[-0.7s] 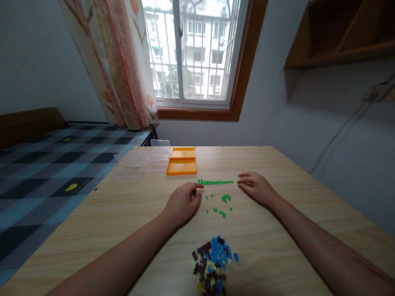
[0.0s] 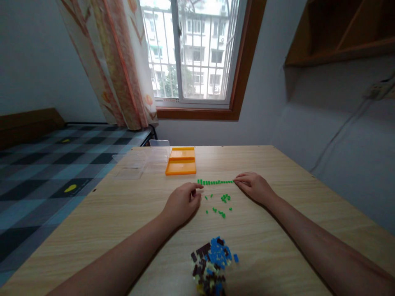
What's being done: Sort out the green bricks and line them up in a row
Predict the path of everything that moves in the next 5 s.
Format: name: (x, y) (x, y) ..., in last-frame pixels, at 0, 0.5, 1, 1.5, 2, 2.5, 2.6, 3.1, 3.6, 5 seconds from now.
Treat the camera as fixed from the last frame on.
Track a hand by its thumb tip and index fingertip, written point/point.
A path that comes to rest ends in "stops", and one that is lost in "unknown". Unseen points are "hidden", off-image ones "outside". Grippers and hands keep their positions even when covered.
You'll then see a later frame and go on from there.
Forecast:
small green brick: (211, 196) (211, 196) (211, 196) (212, 196) (242, 188) (243, 187) (242, 187) (238, 183) (236, 181) hidden
left hand: (198, 195)/(203, 190) (197, 195)/(203, 190) (197, 195)/(203, 190) (197, 197)/(205, 196) (197, 197)/(204, 196) (196, 197)/(204, 197) (196, 197)/(204, 196) (197, 197)/(205, 197) (197, 197)/(204, 196) (200, 200)/(209, 201)
right hand: (236, 182)/(233, 183) (237, 182)/(233, 183) (237, 181)/(233, 181) (220, 199)/(212, 197) (244, 181)/(242, 182) (247, 187)/(244, 190) (246, 186)/(243, 189) (240, 183)/(237, 186) (239, 182)/(236, 183) (220, 201)/(211, 196)

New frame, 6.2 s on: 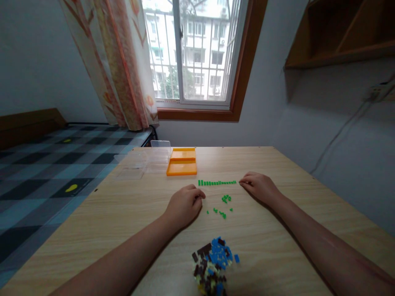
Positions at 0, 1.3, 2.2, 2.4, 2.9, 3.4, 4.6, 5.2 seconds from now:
small green brick: (240, 183) (238, 181) (239, 192) (243, 188) (241, 183) stops
right hand: (242, 183)/(240, 186) (239, 182)/(237, 183) (245, 193)/(240, 196) (248, 189)/(243, 191) (246, 185)/(242, 186) (242, 181)/(240, 181) stops

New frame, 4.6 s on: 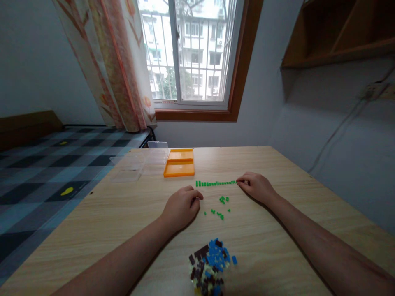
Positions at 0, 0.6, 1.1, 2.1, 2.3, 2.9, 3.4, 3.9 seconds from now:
small green brick: (228, 199) (228, 199) (228, 199) (228, 199) (228, 199) (232, 197) (237, 194) (243, 184)
right hand: (239, 182)/(237, 184) (240, 182)/(238, 183) (239, 182)/(238, 184) (239, 182)/(237, 183) (239, 181)/(236, 181) (236, 196)/(233, 200) (242, 193)/(236, 195) (245, 184)/(242, 185)

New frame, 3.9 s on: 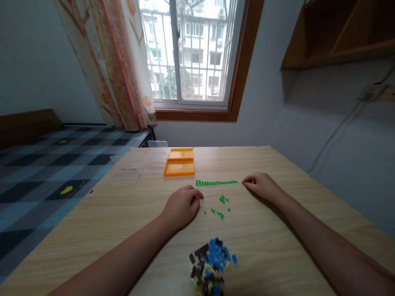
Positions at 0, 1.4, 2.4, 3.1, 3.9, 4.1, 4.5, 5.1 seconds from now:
small green brick: (223, 197) (223, 197) (222, 196) (225, 194) (240, 191) (243, 184) (241, 181) (241, 181)
right hand: (245, 183)/(242, 185) (241, 181)/(240, 181) (228, 197)/(221, 198) (229, 194)/(224, 197) (243, 191)/(241, 192) (245, 185)/(243, 186) (244, 182)/(242, 182) (244, 182)/(242, 182)

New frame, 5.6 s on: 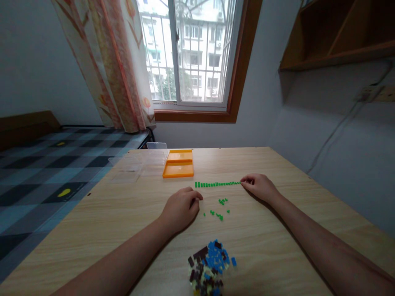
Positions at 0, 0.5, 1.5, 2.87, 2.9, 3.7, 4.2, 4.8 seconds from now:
small green brick: (226, 200) (226, 200) (226, 200) (243, 182) stops
small green brick: (223, 200) (223, 200) (223, 200) (223, 200) (223, 200) (223, 200) (223, 200) (230, 196)
right hand: (243, 183)/(241, 183) (243, 183)/(241, 184) (229, 199)/(228, 202) (245, 183)/(243, 184) (245, 183)/(243, 184) (244, 181)/(243, 179) (226, 202)/(222, 202) (233, 195)/(229, 198)

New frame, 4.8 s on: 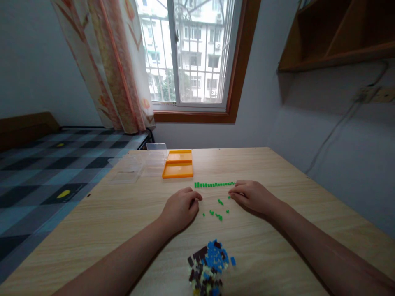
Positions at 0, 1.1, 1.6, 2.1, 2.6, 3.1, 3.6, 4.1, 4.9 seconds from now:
small green brick: (230, 196) (246, 182) stops
small green brick: (219, 201) (219, 201) (219, 201) (219, 201) (219, 201) (219, 200) (222, 197) (243, 179) (247, 182)
right hand: (232, 195)/(229, 198) (248, 182)/(246, 184) (246, 182)/(244, 184) (246, 182)/(244, 183) (240, 183)/(238, 183) (221, 200)/(218, 203) (224, 196)/(221, 198) (244, 180)/(243, 182) (248, 182)/(247, 183)

